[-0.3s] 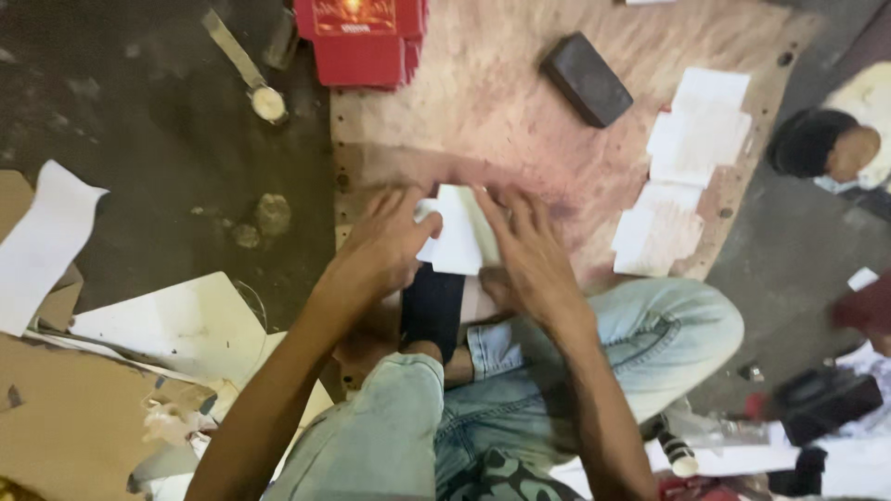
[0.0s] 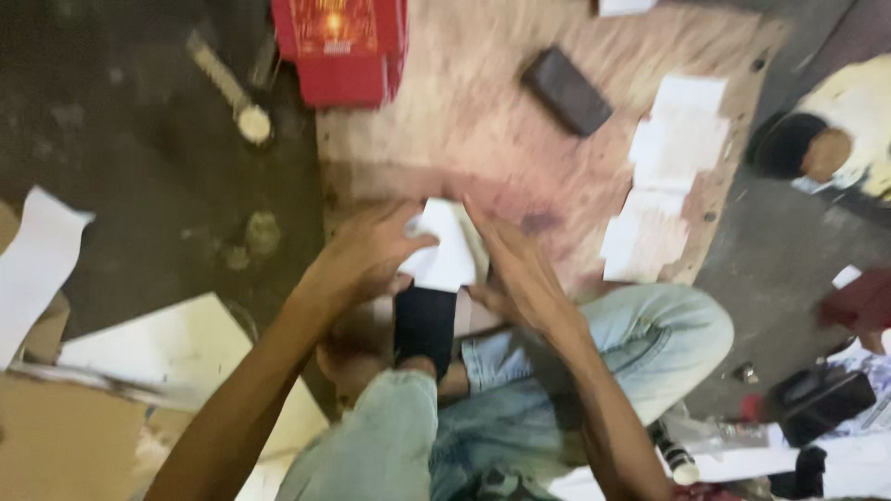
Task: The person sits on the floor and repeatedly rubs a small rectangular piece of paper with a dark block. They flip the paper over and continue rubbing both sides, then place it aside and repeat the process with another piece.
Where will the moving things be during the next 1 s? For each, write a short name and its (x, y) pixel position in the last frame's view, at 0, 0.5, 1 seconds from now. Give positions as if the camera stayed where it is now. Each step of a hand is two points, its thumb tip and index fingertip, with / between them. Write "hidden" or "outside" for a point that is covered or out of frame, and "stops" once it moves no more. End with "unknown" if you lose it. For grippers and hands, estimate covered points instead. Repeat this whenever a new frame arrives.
small white and red paper box blank: (445, 245) (493, 199) (467, 200)
left hand: (406, 282)/(434, 242) (459, 232)/(482, 196) (469, 220)/(463, 203)
right hand: (471, 289)/(478, 202) (522, 208)/(535, 204) (472, 223)/(474, 218)

